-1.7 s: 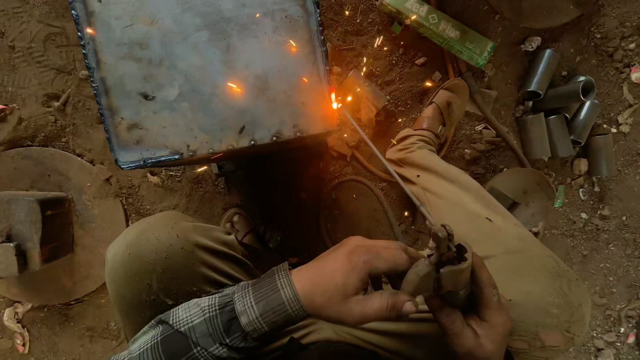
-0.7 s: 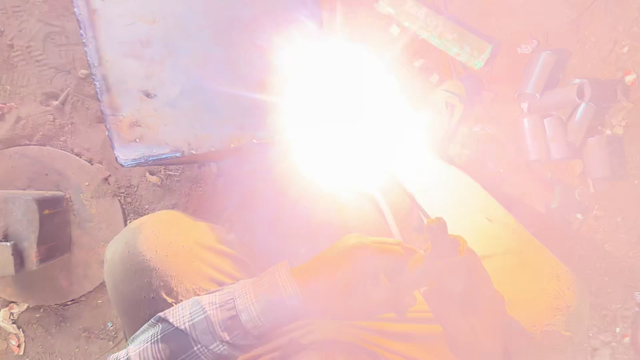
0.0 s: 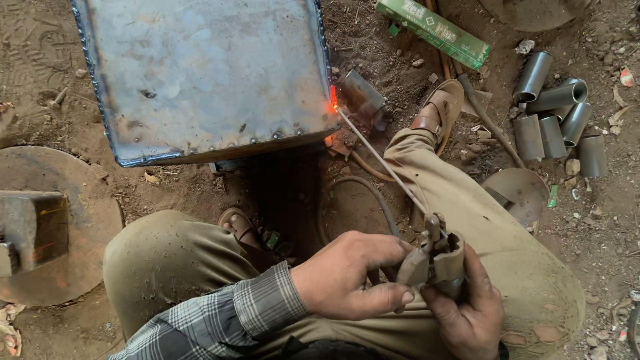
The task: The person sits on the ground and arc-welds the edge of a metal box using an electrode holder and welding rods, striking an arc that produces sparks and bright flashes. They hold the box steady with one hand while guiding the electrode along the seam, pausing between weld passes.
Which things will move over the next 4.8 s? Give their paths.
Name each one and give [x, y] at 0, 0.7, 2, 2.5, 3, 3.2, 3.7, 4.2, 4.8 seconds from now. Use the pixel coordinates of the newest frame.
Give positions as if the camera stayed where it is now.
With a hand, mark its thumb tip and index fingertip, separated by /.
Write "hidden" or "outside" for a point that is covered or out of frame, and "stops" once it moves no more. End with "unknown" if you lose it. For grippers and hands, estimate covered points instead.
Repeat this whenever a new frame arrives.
left hand: [403, 300]/[416, 272] [403, 307]/[412, 280] [404, 307]/[407, 284] [406, 297]/[411, 284] [408, 313]/[403, 286] [406, 308]/[405, 284] [404, 309]/[414, 289] [406, 313]/[404, 288] [403, 306]/[399, 285]
right hand: [429, 288]/[458, 240] [433, 293]/[461, 246] [431, 294]/[461, 247] [431, 291]/[445, 248] [433, 294]/[461, 247] [431, 293]/[459, 246] [434, 290]/[447, 243] [436, 294]/[461, 247] [431, 295]/[458, 246]

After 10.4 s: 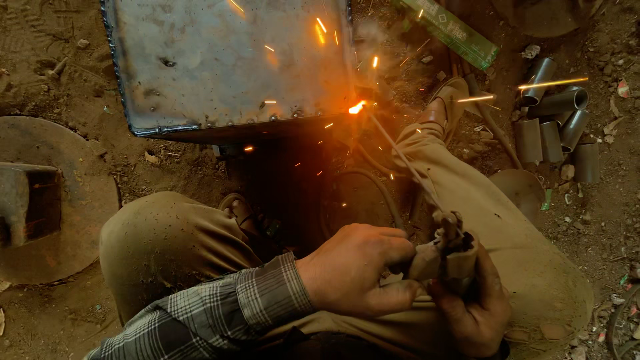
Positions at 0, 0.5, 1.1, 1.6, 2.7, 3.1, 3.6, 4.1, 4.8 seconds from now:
electrode holder with welding rod: [452, 258] [452, 256] [448, 255] [448, 255] [444, 252] [445, 251] [503, 233] outside [470, 243]
left hand: [408, 289]/[403, 269] [409, 293]/[400, 271] [409, 291]/[396, 269] [405, 286]/[396, 270] [406, 289]/[390, 270] [406, 287]/[394, 269] [429, 264]/[409, 238] [296, 303]/[287, 303] [278, 328]/[269, 316]
right hand: [435, 281]/[464, 235] [436, 285]/[469, 238] [433, 283]/[464, 236] [434, 279]/[463, 232] [432, 282]/[460, 235] [434, 279]/[456, 232] [465, 256]/[487, 227] outside [476, 223]/[474, 223]

